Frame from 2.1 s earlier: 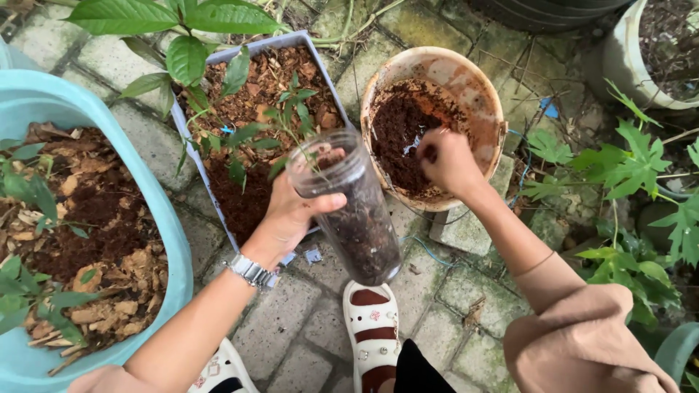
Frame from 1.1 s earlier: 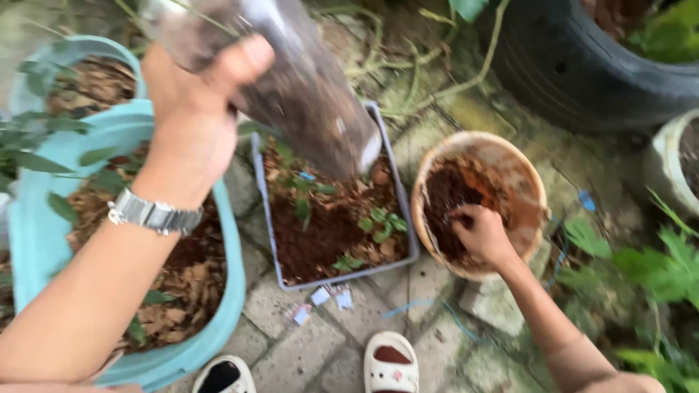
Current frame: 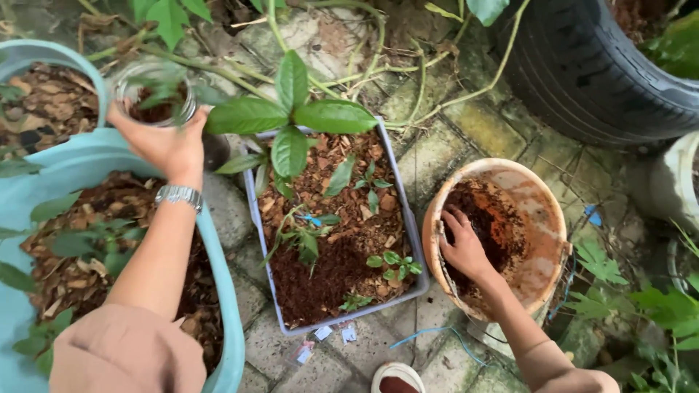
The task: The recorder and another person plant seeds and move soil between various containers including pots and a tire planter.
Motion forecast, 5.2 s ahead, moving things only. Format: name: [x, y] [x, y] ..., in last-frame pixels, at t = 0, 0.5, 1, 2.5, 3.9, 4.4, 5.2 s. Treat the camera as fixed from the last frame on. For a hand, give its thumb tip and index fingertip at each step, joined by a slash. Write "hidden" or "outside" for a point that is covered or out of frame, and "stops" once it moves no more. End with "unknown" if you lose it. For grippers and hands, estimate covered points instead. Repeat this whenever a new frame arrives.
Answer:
clear plastic jar with soil and seedling: [175, 112] hidden hidden [159, 139] stops
clump of dark soil: hidden hidden hidden [493, 243] [476, 233] [577, 203] [64, 304]
left hand: [202, 110]/[119, 95] [162, 122]/[136, 110] unknown
right hand: [439, 237]/[443, 211] [433, 240]/[437, 222] [426, 247]/[427, 224] [489, 241]/[482, 223] [466, 242]/[464, 224] [591, 185]/[570, 175] [28, 307]/[67, 269]

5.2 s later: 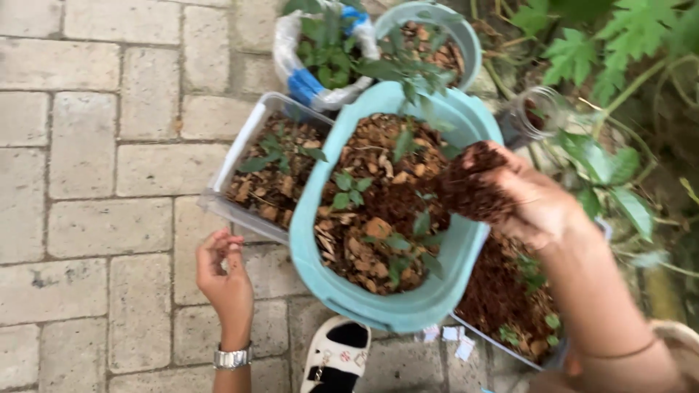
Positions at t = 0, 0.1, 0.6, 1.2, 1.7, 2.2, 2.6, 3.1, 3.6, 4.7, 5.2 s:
clump of dark soil: [476, 183] [447, 183] [334, 190] [274, 190] [309, 119] [298, 166] hidden hidden hidden hidden hidden
left hand: [235, 244]/[227, 230] [236, 241]/[230, 227] [233, 217]/[231, 200] [265, 192]/[264, 183] [262, 189]/[259, 166] [275, 200]/[271, 165] [279, 189]/[280, 167] [273, 187]/[267, 176] [278, 192]/[273, 178] [441, 295]/[468, 273] [529, 346]/[552, 326]
right hand: [501, 174]/[479, 165] [466, 166]/[447, 151] [330, 185]/[328, 173] [277, 198]/[279, 179] [296, 124]/[290, 115] [304, 177]/[287, 158] [312, 185]/[308, 161] [312, 178]/[310, 175] [306, 173]/[303, 173] [659, 329]/[655, 315] [507, 323]/[544, 302]

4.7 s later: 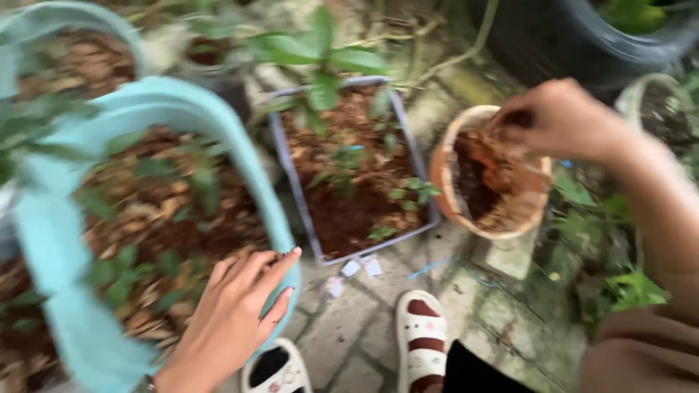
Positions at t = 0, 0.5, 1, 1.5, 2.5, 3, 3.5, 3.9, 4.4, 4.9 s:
clump of dark soil: hidden hidden hidden [485, 169] [366, 129] [343, 133] [367, 147] [367, 153] [372, 120] [354, 138]
left hand: [289, 294]/[295, 254] [414, 242]/[422, 205] [395, 230]/[396, 197] [356, 249]/[354, 221] [338, 231]/[333, 211] [325, 210]/[320, 196] [312, 181]/[312, 163] [322, 160]/[337, 141] [307, 139]/[311, 133] [309, 149]/[314, 146]
right hand: [495, 136]/[487, 124] [422, 198]/[437, 155] [437, 187]/[437, 157] [484, 157]/[471, 150] [359, 137]/[360, 137] [333, 142]/[330, 141] [365, 154]/[359, 140] [360, 162]/[361, 158] [358, 119]/[354, 118] [348, 148]/[340, 137]

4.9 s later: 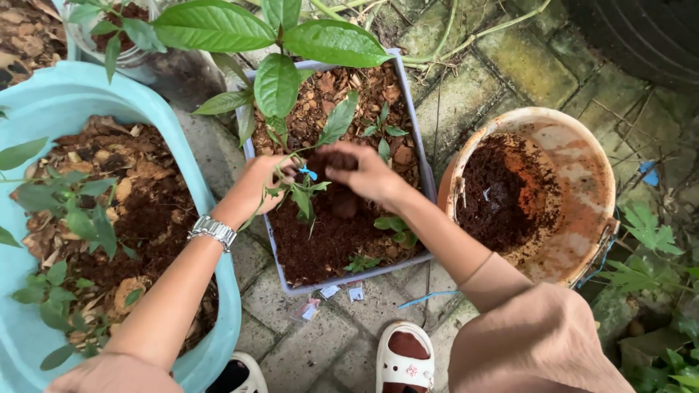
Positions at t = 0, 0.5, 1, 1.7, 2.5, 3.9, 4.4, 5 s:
clump of dark soil: [339, 163] [343, 181] [360, 163] [367, 162] hidden hidden hidden hidden
left hand: [284, 170]/[292, 165] [295, 175]/[310, 174] [301, 209]/[312, 164] [304, 214]/[310, 167] [304, 211]/[293, 174] [307, 247]/[297, 224] [305, 246]/[291, 221] [315, 254]/[300, 223]
right hand: [328, 176]/[321, 160] [341, 199]/[333, 180] [351, 176]/[346, 165] [369, 168]/[357, 138] [390, 177]/[388, 179] [453, 214]/[457, 200] [450, 237]/[452, 204] [424, 236]/[419, 195]

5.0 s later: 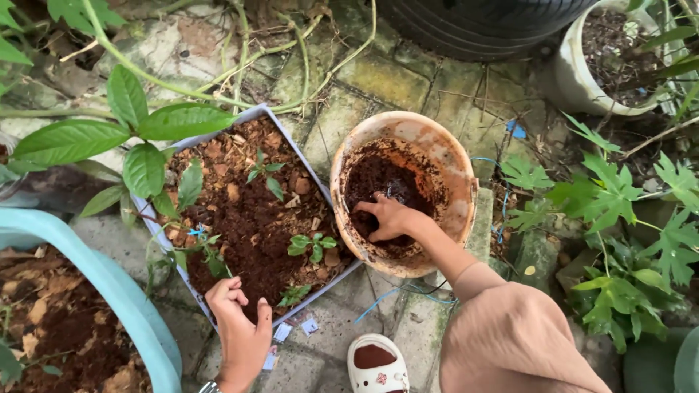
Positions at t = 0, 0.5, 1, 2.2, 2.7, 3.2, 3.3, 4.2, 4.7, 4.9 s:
clump of dark soil: hidden hidden [408, 222] [419, 190] [529, 60] outside outside outside hidden hidden
left hand: [264, 302]/[235, 281] [261, 318]/[235, 295] [252, 337]/[242, 301] [386, 172]/[388, 153] [457, 79]/[456, 46] [477, 6]/outside [483, 6]/outside [488, 21]/outside stops
right hand: [371, 242]/[355, 207] [376, 230]/[368, 205] [401, 204]/[401, 190] [415, 205]/[408, 177] [521, 68]/[515, 45] outside outside outside [521, 13]/outside outside

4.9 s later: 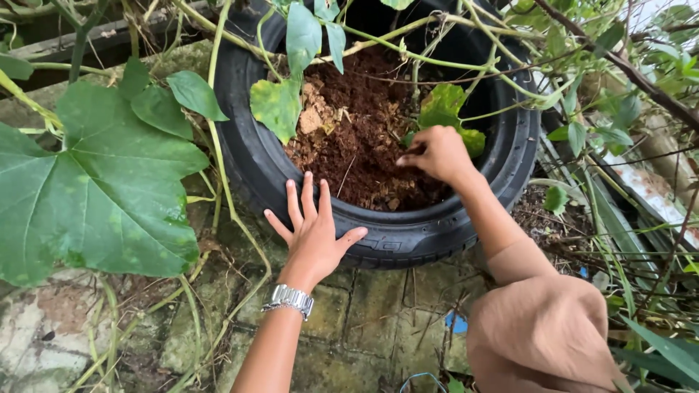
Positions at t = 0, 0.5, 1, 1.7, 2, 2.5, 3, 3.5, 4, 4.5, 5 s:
left hand: [368, 231]/[321, 183] [364, 229]/[318, 180] [342, 227]/[295, 178] outside outside outside outside outside outside outside outside
right hand: [406, 165]/[412, 153] [410, 168]/[408, 169] [414, 160]/[417, 152] outside outside/[300, 391] outside outside outside outside outside outside

